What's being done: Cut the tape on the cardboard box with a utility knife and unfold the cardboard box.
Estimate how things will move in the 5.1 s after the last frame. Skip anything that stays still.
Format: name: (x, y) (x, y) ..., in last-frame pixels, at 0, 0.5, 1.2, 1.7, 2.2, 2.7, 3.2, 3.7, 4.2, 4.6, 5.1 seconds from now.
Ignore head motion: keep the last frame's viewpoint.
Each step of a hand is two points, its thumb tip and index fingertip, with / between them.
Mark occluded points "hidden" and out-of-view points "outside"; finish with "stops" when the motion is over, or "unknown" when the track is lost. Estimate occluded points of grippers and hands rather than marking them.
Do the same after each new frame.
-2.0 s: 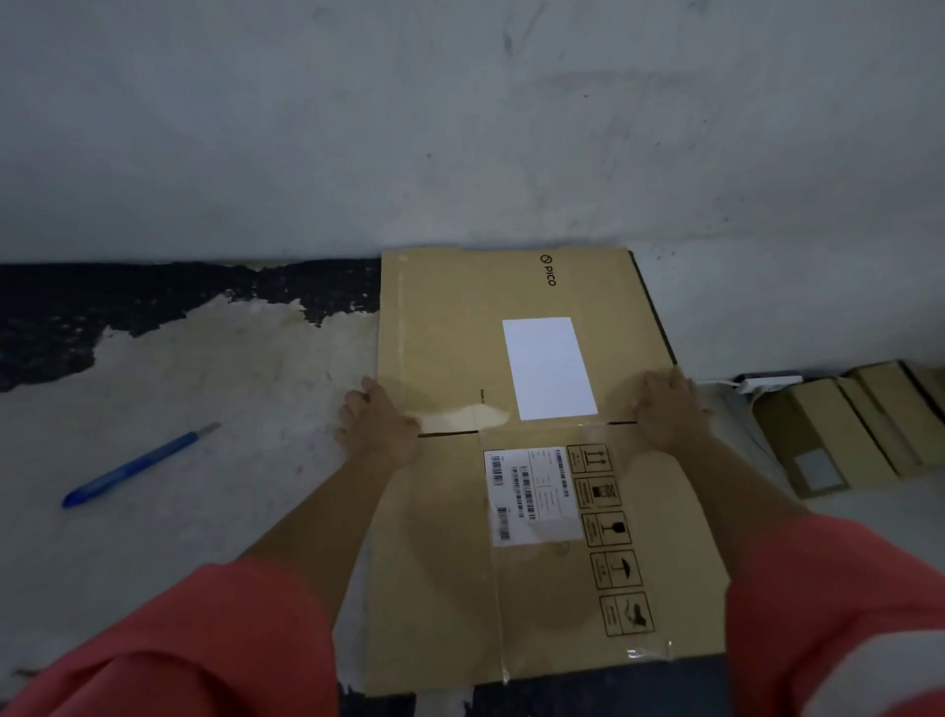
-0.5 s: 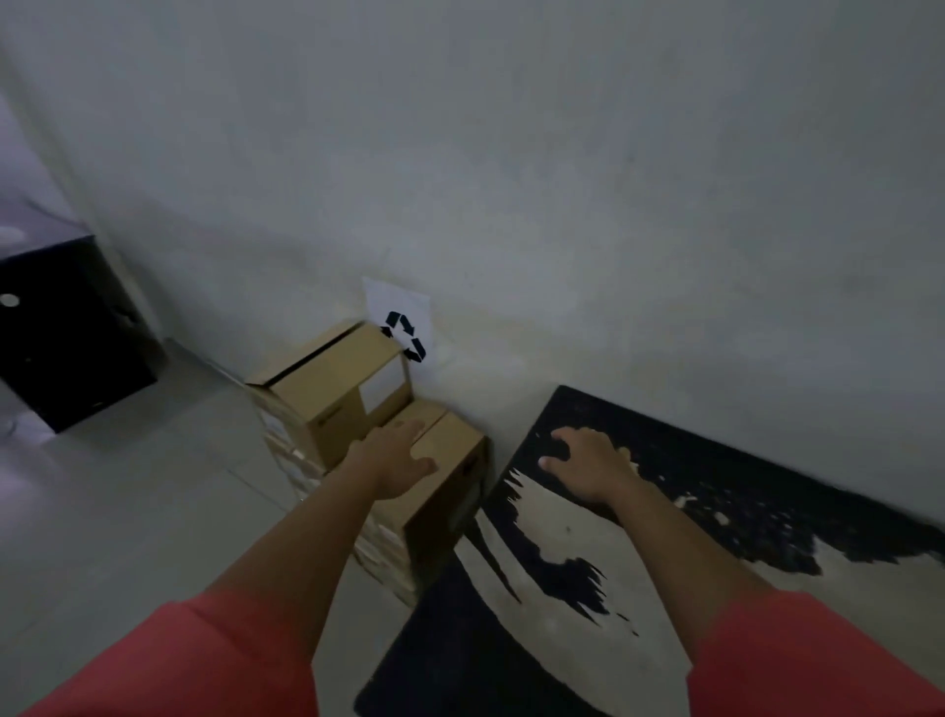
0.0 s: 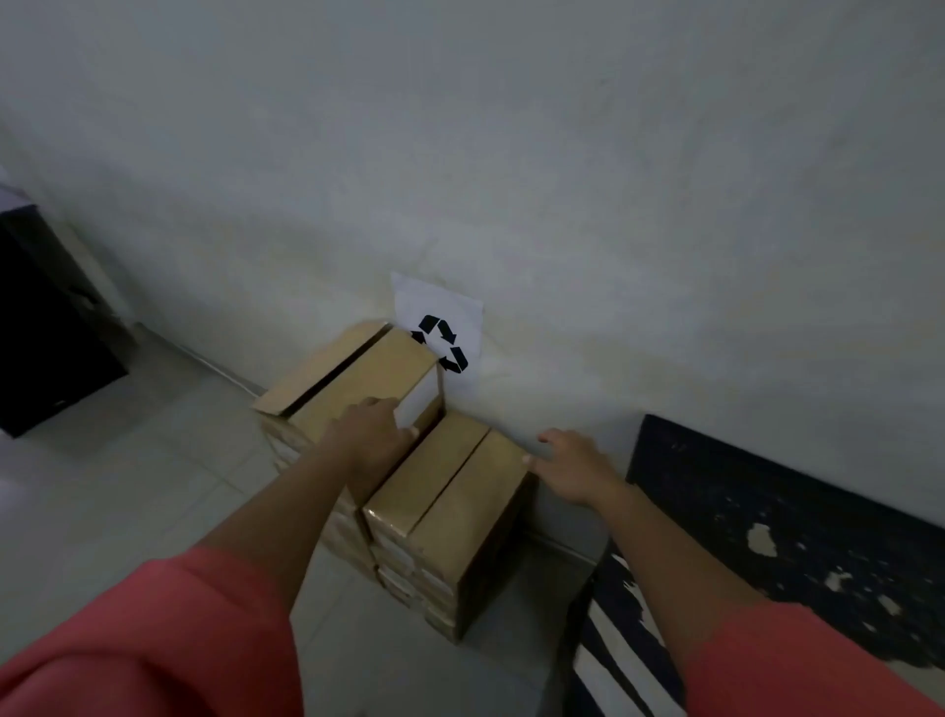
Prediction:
brown cardboard box with white label: (349, 396) (349, 396) (356, 395) (369, 389) (494, 450) outside outside outside outside outside outside
left hand: (414, 425)/(394, 401) (328, 356)/(322, 347) (339, 391)/(307, 360) (353, 379)/(311, 344) (488, 446)/(408, 352) outside/(707, 524) outside/(900, 622) outside outside (906, 610)/(918, 646) (785, 656)/(770, 681)
right hand: (521, 454)/(539, 435) (383, 387)/(422, 389) (361, 393)/(395, 409) (385, 390)/(412, 400) (542, 459)/(586, 463) outside outside outside outside outside outside

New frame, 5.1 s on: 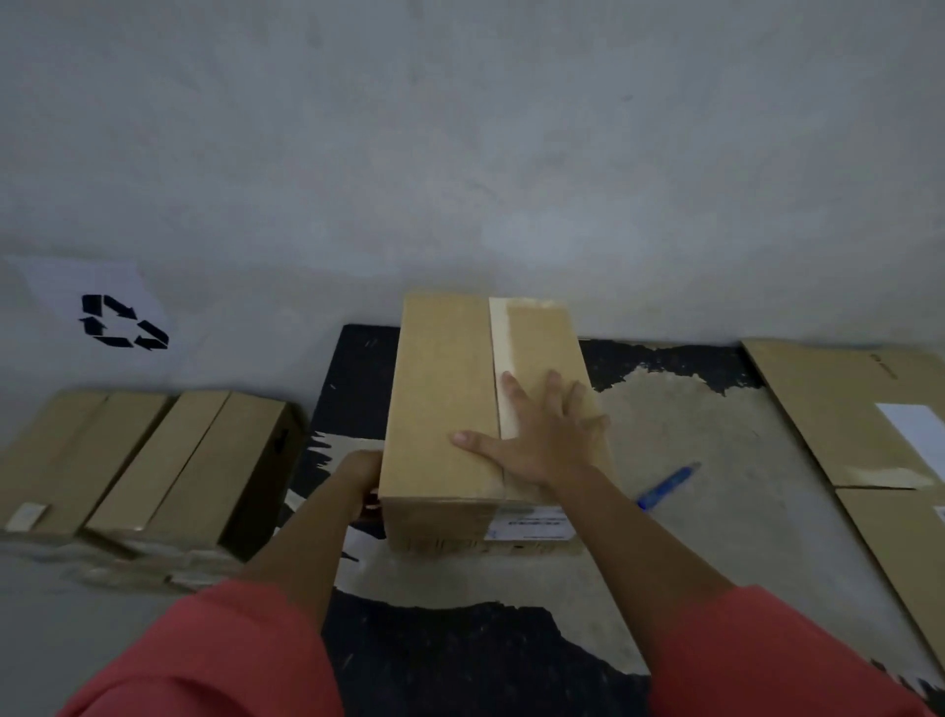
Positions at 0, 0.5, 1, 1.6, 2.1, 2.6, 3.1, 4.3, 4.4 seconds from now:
brown cardboard box with white label: (490, 417) (489, 423) (493, 418) (490, 429) (490, 434) (491, 439) (489, 441) (518, 422) (510, 411)
blue utility knife: (667, 486) (667, 486) (656, 494) (622, 398) (527, 522) (491, 523) (587, 519) (619, 356) (615, 365)
left hand: (403, 457)/(402, 479) (516, 421)/(501, 374) (520, 423)/(483, 391) (455, 517)/(484, 401) (448, 506)/(486, 402) (448, 506)/(509, 421) (452, 505)/(512, 420) (566, 411)/(489, 368) (581, 403)/(484, 357)
right hand: (454, 438)/(507, 369) (562, 405)/(555, 390) (643, 485)/(684, 473) (626, 407)/(614, 413) (536, 528)/(537, 516) (505, 550)/(499, 508) (599, 539)/(595, 504) (585, 378)/(624, 368) (578, 386)/(626, 377)

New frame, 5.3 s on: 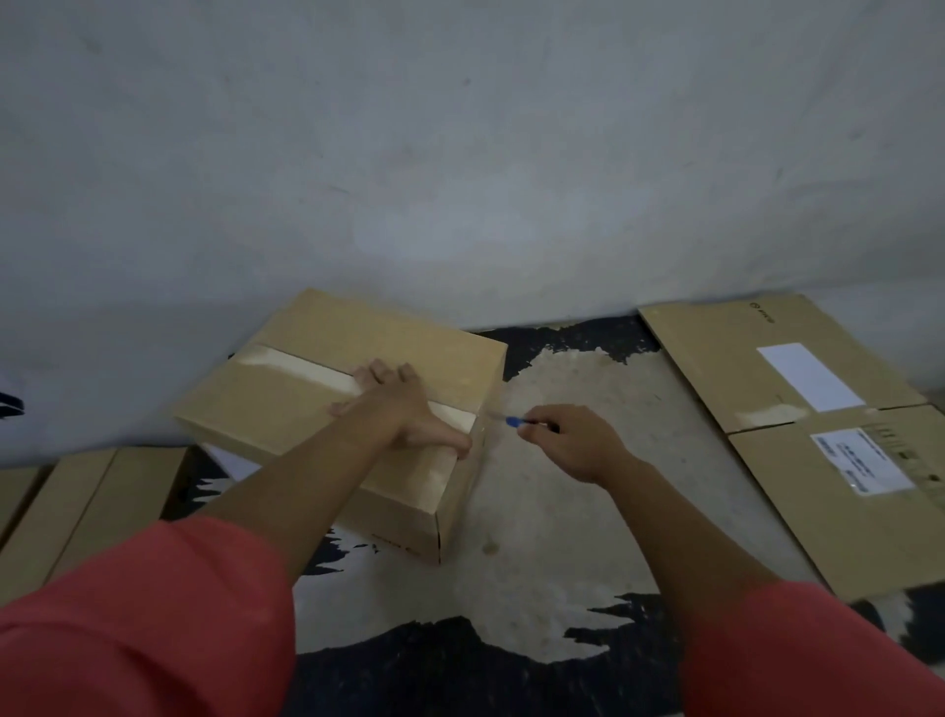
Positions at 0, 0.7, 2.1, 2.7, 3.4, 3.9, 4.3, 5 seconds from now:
brown cardboard box with white label: (362, 414) (356, 424) (349, 426) (353, 423) (355, 419) (354, 417) (344, 427) (352, 423)
blue utility knife: (526, 423) (496, 454) (483, 450) (529, 402) (261, 333) (283, 352) (301, 368) (444, 426)
left hand: (466, 458)/(400, 361) (443, 472)/(391, 371) (438, 485)/(407, 374) (446, 470)/(406, 377) (358, 431)/(279, 372) (356, 432)/(282, 363) stops
right hand: (518, 423)/(528, 446) (481, 450)/(496, 462) (477, 445)/(491, 446) (524, 398)/(536, 406) (286, 336)/(282, 330) (277, 339)/(256, 322) (327, 357)/(315, 366) (467, 426)/(436, 409)

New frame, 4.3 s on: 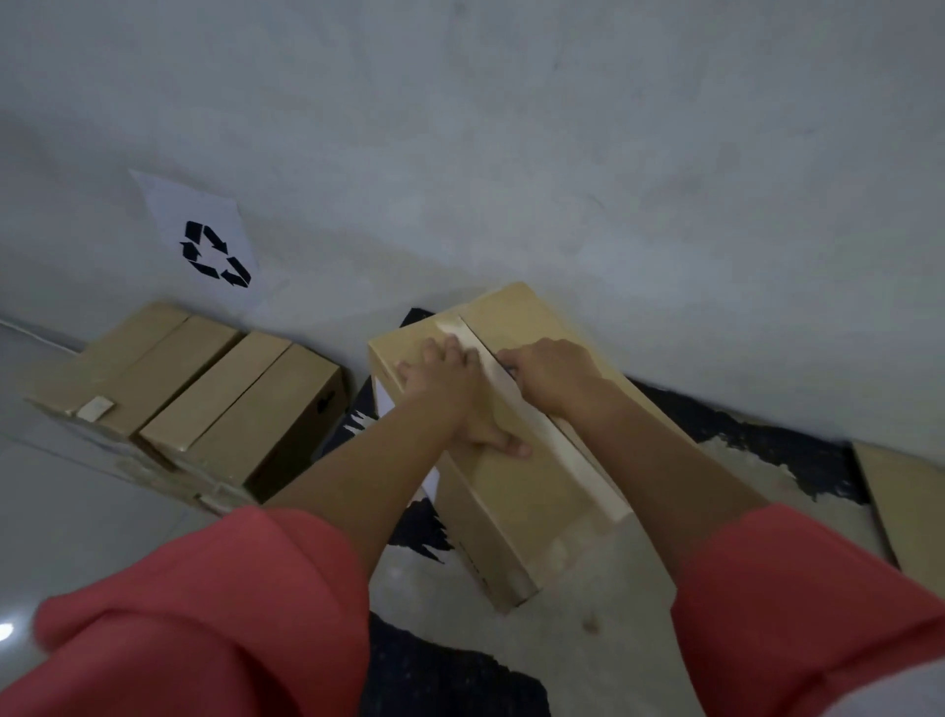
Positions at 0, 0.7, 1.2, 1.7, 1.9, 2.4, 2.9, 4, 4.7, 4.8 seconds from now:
brown cardboard box with white label: (509, 436) (520, 437) (517, 435) (530, 435) (544, 437) (563, 454) (566, 462) (593, 490) (579, 488) (581, 489)
blue utility knife: (512, 371) (621, 493) (703, 586) (692, 585) (694, 600) stops
left hand: (525, 450)/(473, 346) (537, 454)/(473, 346) (530, 450)/(474, 345) (537, 437)/(480, 348) (555, 445)/(505, 348) (577, 435)/(539, 370) (595, 425)/(532, 353) (623, 361)/(585, 351) (508, 358)/(530, 289) (523, 362)/(530, 279)
right hand: (521, 362)/(502, 363) (649, 507)/(616, 469) (688, 541)/(692, 526) (703, 520)/(696, 534) (699, 402)/(695, 405) (573, 442)/(631, 406) (585, 434)/(641, 407) (653, 404)/(651, 362) (675, 570)/(716, 579) (672, 544)/(748, 525)

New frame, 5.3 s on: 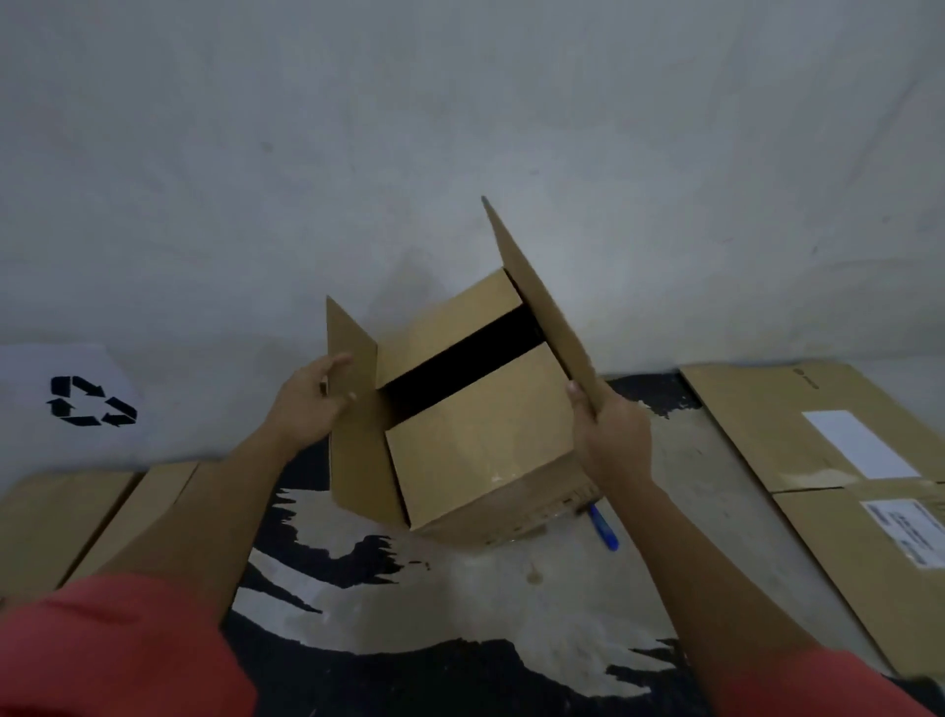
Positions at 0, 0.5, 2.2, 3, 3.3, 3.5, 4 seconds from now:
brown cardboard box with white label: (470, 402) (446, 424) (453, 424) (452, 425) (450, 424) (446, 422) (459, 421)
left hand: (353, 391)/(350, 355) (348, 348)/(393, 359) (572, 454)/(529, 380) (571, 450)/(524, 387) (385, 441)/(382, 439) (374, 470)/(355, 474) (395, 458)/(388, 418)
right hand: (572, 380)/(562, 393) (409, 442)/(404, 386) (592, 421)/(574, 417) (608, 419)/(605, 449) (606, 414)/(606, 451) (602, 413)/(598, 447) (618, 412)/(616, 445)

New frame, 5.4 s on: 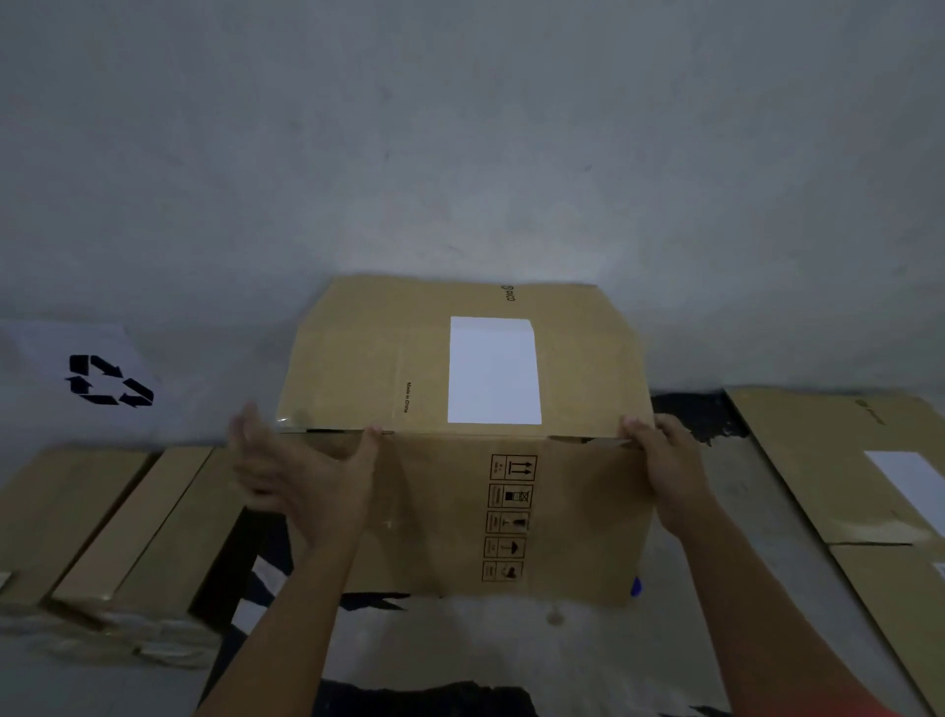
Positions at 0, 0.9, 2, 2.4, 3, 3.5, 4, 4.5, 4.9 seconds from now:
brown cardboard box with white label: (475, 432) (420, 449) (466, 466) (471, 466) (416, 495) (407, 544) (422, 543) (430, 548) (442, 557)
left hand: (373, 426)/(263, 397) (596, 477)/(532, 391) (562, 560)/(551, 438) (589, 526)/(566, 421) (598, 500)/(559, 430) (563, 526)/(525, 473) (529, 524)/(514, 474) (393, 505)/(315, 473) (379, 515)/(293, 495)
right hand: (628, 414)/(624, 424) (524, 522)/(517, 491) (623, 392)/(605, 400) (629, 377)/(614, 375) (615, 388)/(606, 399) (582, 395)/(571, 409) (539, 465)/(546, 442) (544, 528)/(582, 524) (537, 510)/(577, 507)

